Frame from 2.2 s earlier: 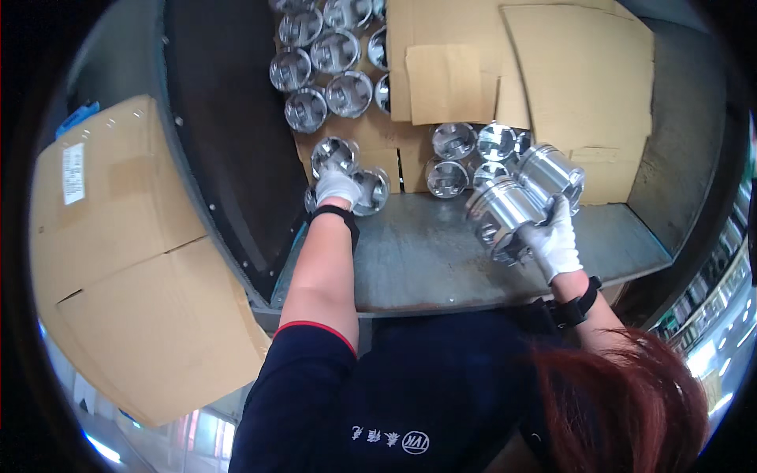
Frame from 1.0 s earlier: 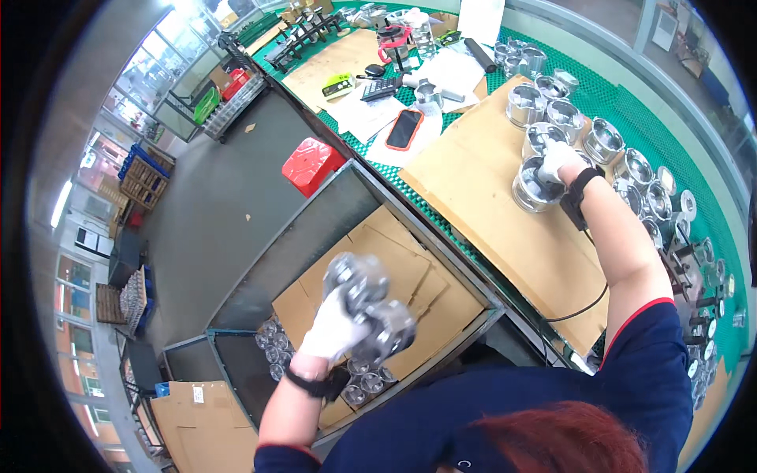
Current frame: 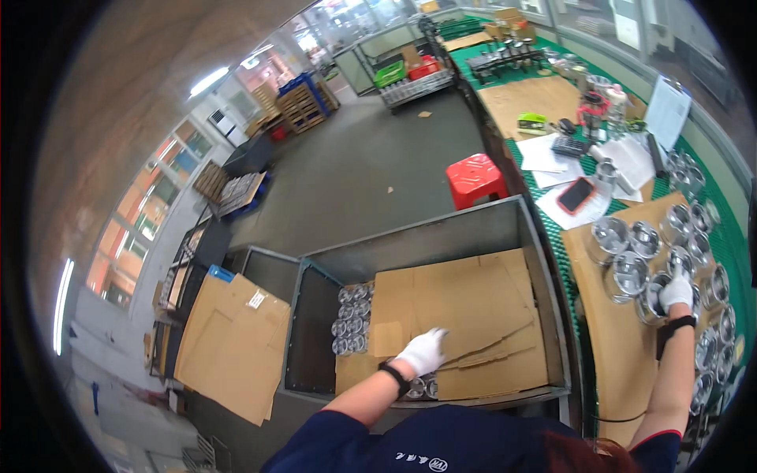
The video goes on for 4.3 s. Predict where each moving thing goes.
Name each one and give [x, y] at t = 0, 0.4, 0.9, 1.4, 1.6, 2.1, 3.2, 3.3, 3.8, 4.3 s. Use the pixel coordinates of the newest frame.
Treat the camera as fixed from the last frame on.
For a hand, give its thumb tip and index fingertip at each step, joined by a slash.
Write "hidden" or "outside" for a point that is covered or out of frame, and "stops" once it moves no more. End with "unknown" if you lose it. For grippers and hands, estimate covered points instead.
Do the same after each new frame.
bunch of silver pistons: [409, 377] [409, 377] [409, 377] [406, 380] [410, 382] [405, 383] [387, 378] [384, 372] [498, 376] [653, 377]
bunch of silver pistons: [347, 341] [347, 341] [347, 341] [347, 341] [347, 341] [352, 339] [346, 371] [339, 369] [326, 359] [425, 377]
left hand: [443, 352]/[446, 330] [339, 383]/[336, 370] [334, 362]/[334, 354] [344, 371]/[344, 365] [346, 369]/[345, 361] [357, 336]/[351, 332] [352, 363]/[356, 364] [347, 368]/[349, 365] [330, 370]/[329, 352] [427, 384]/[442, 360]
right hand: [670, 288]/[679, 256] [574, 291]/[580, 264] [391, 373]/[403, 372] [403, 390]/[408, 370] [402, 389]/[412, 371] [397, 388]/[401, 377] [380, 385]/[382, 373] [375, 381]/[379, 368] [478, 389]/[512, 377] [651, 376]/[666, 364]

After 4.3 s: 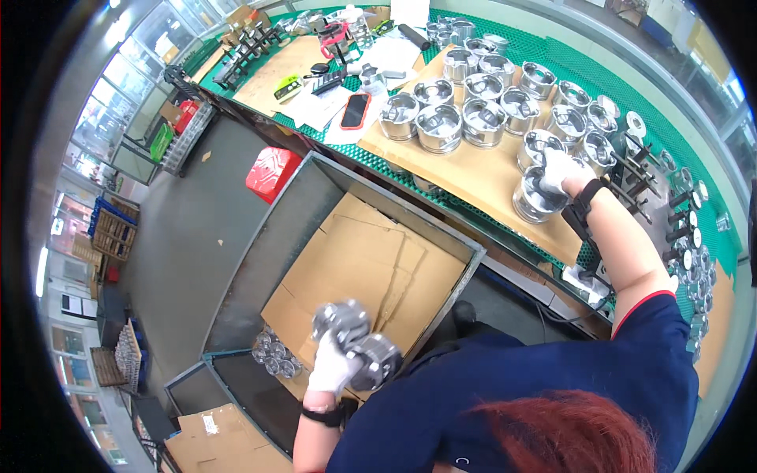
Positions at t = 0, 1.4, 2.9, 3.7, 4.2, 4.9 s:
silver piston: hidden [624, 293] [647, 265] [648, 259] [675, 300] [681, 323]
silver piston: hidden [622, 205] [622, 205] [622, 205] [622, 205] [529, 188]
left hand: [365, 350]/[355, 320] [634, 307]/[621, 240] [644, 278]/[664, 241] [645, 275]/[664, 235] [675, 288]/[673, 279] [541, 199]/[523, 191]
right hand: [541, 176]/[546, 160] [631, 329]/[629, 291] [634, 303]/[640, 286] [637, 301]/[645, 281] [682, 308]/[690, 282] [686, 327]/[683, 333]

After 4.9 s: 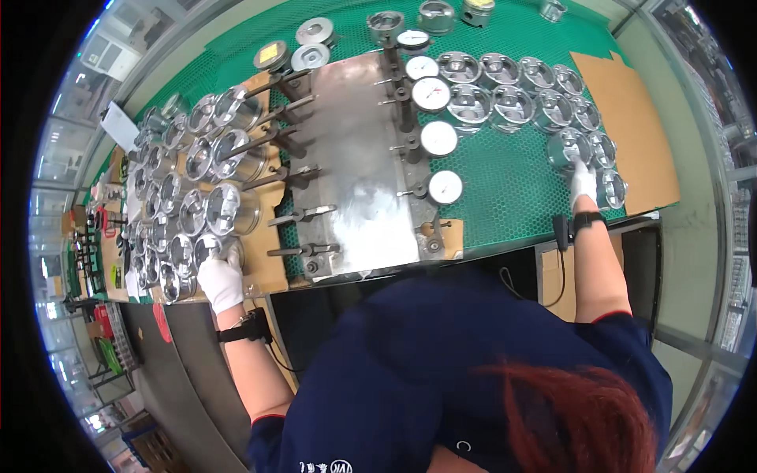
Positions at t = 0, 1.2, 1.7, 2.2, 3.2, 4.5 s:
silver piston: [218, 252] [363, 216] [368, 194] [366, 192] [460, 224] [525, 149]
silver piston: [232, 209] [232, 209] [232, 209] [232, 209] [232, 209] [257, 236]
left hand: [234, 246]/[220, 253] [372, 239]/[351, 184] [374, 224]/[353, 164] [374, 221]/[351, 160] [345, 243]/[344, 197] [224, 221]/[239, 211]
right hand: [576, 156]/[582, 160] [397, 253]/[407, 195] [400, 251]/[412, 202] [397, 249]/[411, 201] [488, 221]/[487, 162] [462, 206]/[467, 162]

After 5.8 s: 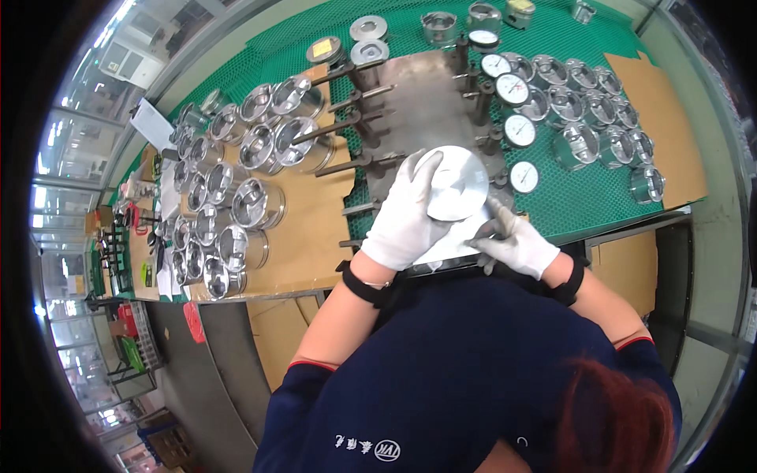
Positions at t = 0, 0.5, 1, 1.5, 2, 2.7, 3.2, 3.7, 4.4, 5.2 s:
silver piston: [453, 183] [453, 180] [466, 208] [590, 180] [539, 144] [546, 147] stops
silver piston: [241, 248] [241, 248] [241, 248] [241, 244] [242, 248] [446, 225] [453, 200] [453, 182] [452, 180] [626, 190]
left hand: [450, 219]/[440, 154] [449, 215]/[439, 149] [450, 211]/[443, 172] [254, 230]/[224, 225] [263, 241]/[245, 245] [412, 232]/[407, 209] [455, 231]/[438, 171] [448, 211]/[435, 154] [453, 208]/[433, 152] [272, 209]/[254, 197]
right hand: [477, 245]/[483, 196] [477, 241]/[483, 194] [484, 245]/[488, 183] [604, 185]/[595, 179] [553, 152]/[550, 150] [446, 263]/[446, 175] [478, 247]/[484, 203] [475, 237]/[483, 195] [473, 235]/[484, 194] [634, 191]/[623, 192]

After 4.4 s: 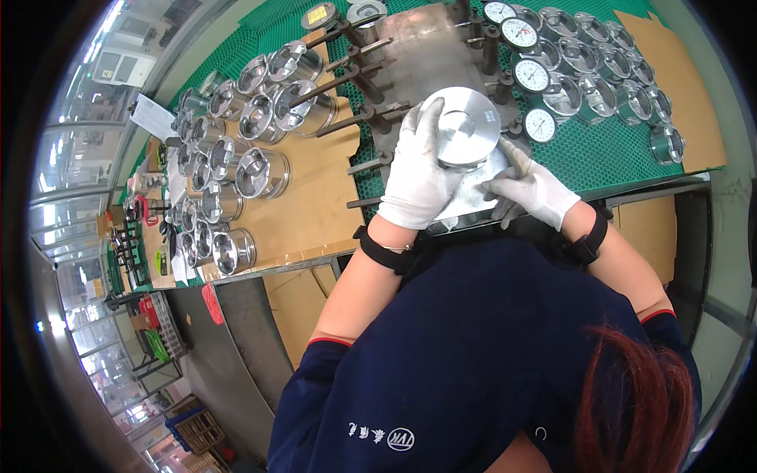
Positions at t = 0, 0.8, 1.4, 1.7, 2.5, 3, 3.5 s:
silver piston: [461, 128] [646, 147] stops
silver piston: [261, 174] [263, 174] [300, 216] [450, 194] [464, 133] [462, 128] [514, 172]
left hand: [466, 161]/[439, 101] [278, 179]/[258, 170] [277, 191]/[291, 195] [401, 199]/[411, 188] [470, 164]/[443, 102] [472, 160]/[441, 99] [493, 173]/[479, 140]
right hand: [488, 189]/[498, 147] [654, 150]/[642, 150] [624, 140]/[627, 123] [466, 239]/[467, 135] [493, 197]/[499, 154] [490, 190]/[496, 149] [528, 188]/[523, 134]

